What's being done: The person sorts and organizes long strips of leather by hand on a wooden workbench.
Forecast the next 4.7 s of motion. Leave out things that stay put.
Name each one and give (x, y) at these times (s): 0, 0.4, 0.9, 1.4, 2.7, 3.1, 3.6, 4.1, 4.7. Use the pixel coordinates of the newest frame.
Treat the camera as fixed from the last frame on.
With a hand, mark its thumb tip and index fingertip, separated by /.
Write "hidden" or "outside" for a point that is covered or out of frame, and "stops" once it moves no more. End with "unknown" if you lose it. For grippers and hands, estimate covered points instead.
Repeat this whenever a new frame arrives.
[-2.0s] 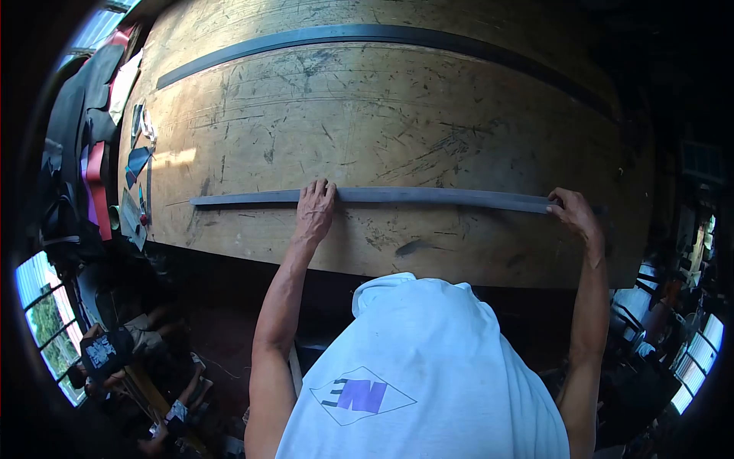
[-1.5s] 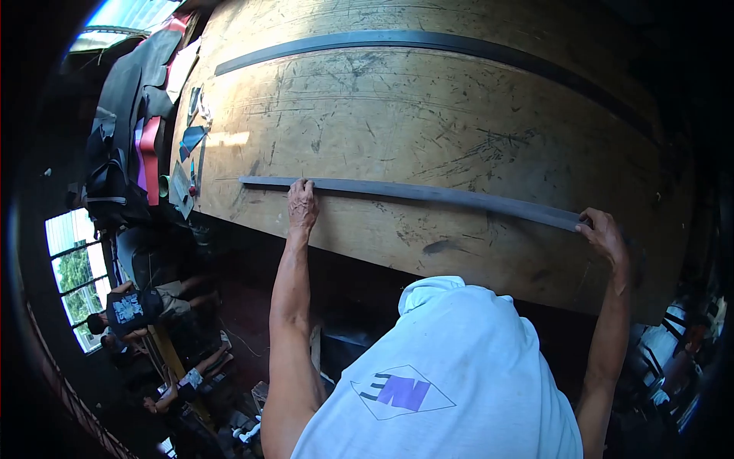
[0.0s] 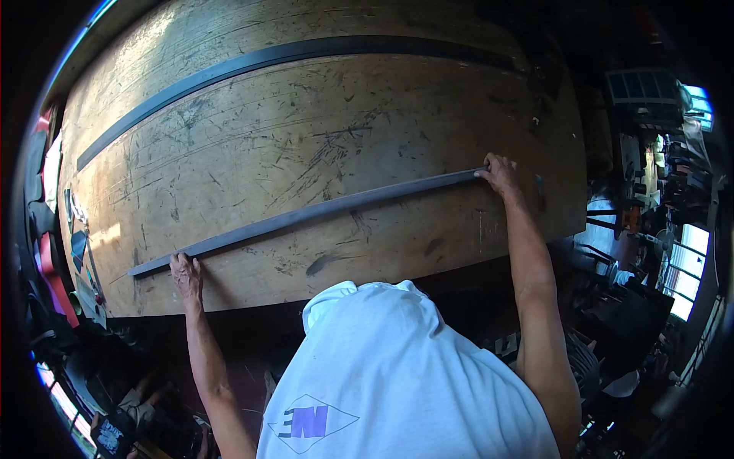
grey leather strip: (327, 208) (351, 201) (384, 199) (402, 194) (418, 189) (410, 189) (412, 185) (418, 182) (418, 182)
knife with blue band: hidden (540, 184) (540, 184) hidden (506, 183) stops
left hand: (193, 259)/(185, 255) (299, 218)/(286, 195) (449, 180)/(447, 176) (458, 187)/(463, 169) (495, 187)/(500, 173) (488, 202)/(498, 178) (491, 197)/(494, 185) stops
right hand: (478, 174)/(488, 163) (507, 181)/(506, 157) (501, 175)/(500, 170) (531, 181)/(539, 159) (517, 199)/(517, 184) (514, 198)/(512, 188) (509, 186)/(509, 188) stops

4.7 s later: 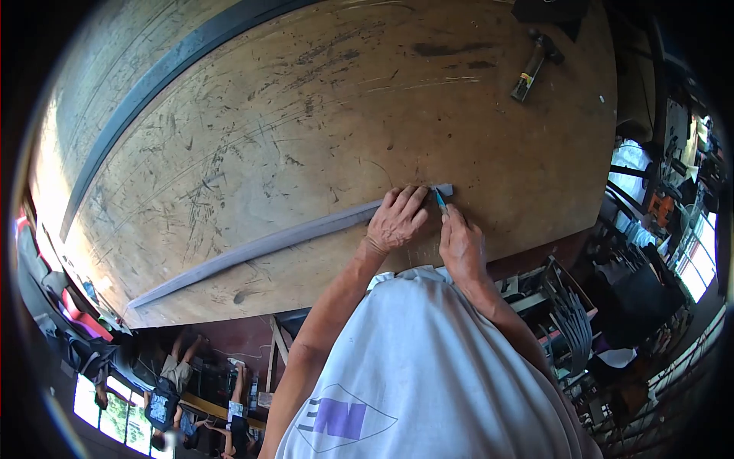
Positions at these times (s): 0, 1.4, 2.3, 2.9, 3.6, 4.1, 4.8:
grey leather strip: (289, 236) (293, 231) (289, 244) (287, 248) (282, 251) (278, 261) (290, 257)
knife with blue band: (440, 201) (436, 193) (445, 205) (442, 202) (442, 208) (442, 212) (453, 209)

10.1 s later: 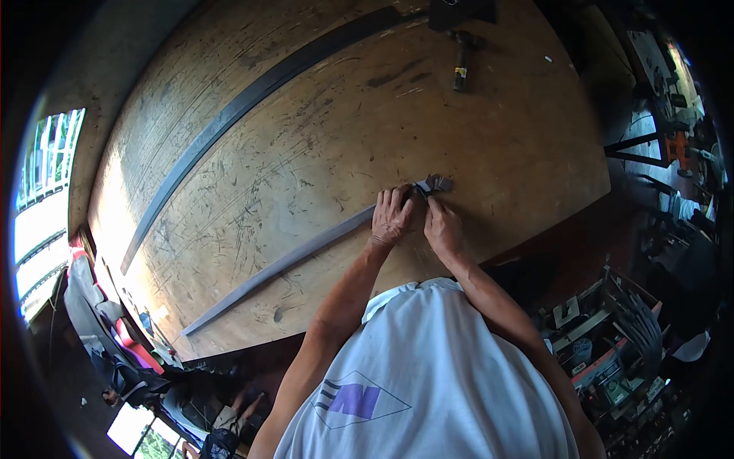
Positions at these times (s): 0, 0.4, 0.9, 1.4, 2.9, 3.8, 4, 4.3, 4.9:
grey leather strip: (304, 250) (303, 250) (300, 252) (284, 264) (272, 274) stops
knife with blue band: (423, 193) (431, 196) (491, 163) (505, 174) stops
grey leather shavings: (442, 182) (442, 182) (442, 182) (426, 172) hidden (480, 281) hidden hidden hidden
left hand: (410, 211)/(411, 197) (410, 208)/(413, 193) (412, 210)/(414, 193) (412, 225)/(411, 204) (458, 333)/(454, 329) (472, 328)/(465, 329) (472, 321)/(464, 322) (462, 310)/(452, 310) (461, 307)/(451, 308)
right hand: (428, 207)/(430, 205) (435, 210)/(438, 207) (489, 184)/(499, 165) (429, 193)/(417, 176) (438, 213)/(444, 204) (470, 285)/(475, 292) (465, 255)/(465, 261) (466, 137)/(450, 129) (471, 135)/(453, 131)

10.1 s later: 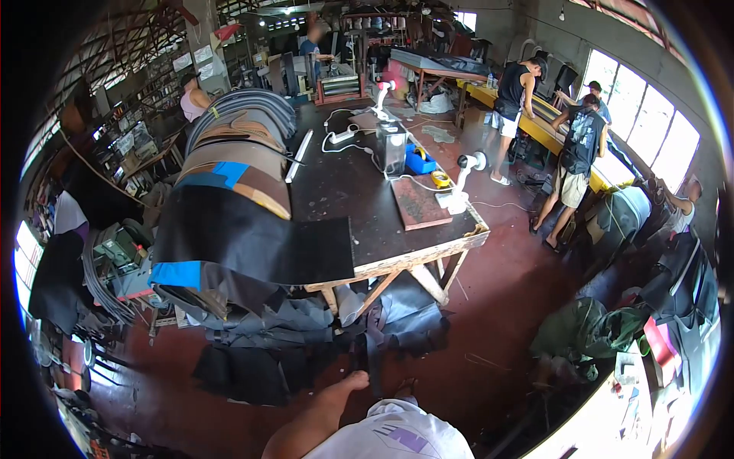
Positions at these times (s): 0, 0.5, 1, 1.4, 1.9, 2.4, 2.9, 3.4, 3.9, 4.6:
left hand: (366, 384)/(365, 383) (438, 343)/(437, 343) (460, 352)/(458, 353) (493, 331)/(491, 331) (487, 334)/(483, 332) (472, 347)/(469, 348) (445, 324)/(443, 326) (401, 358)/(399, 359) (365, 401)/(363, 400) (330, 381)/(330, 381)
right hand: (630, 417)/(633, 417) (652, 327)/(657, 325) (677, 284)/(683, 280) (687, 292)/(691, 283) (628, 339)/(638, 333) (647, 324)/(651, 321) (591, 318)/(595, 310) (531, 380)/(533, 369) (478, 432)/(486, 423) (390, 430)/(401, 426)

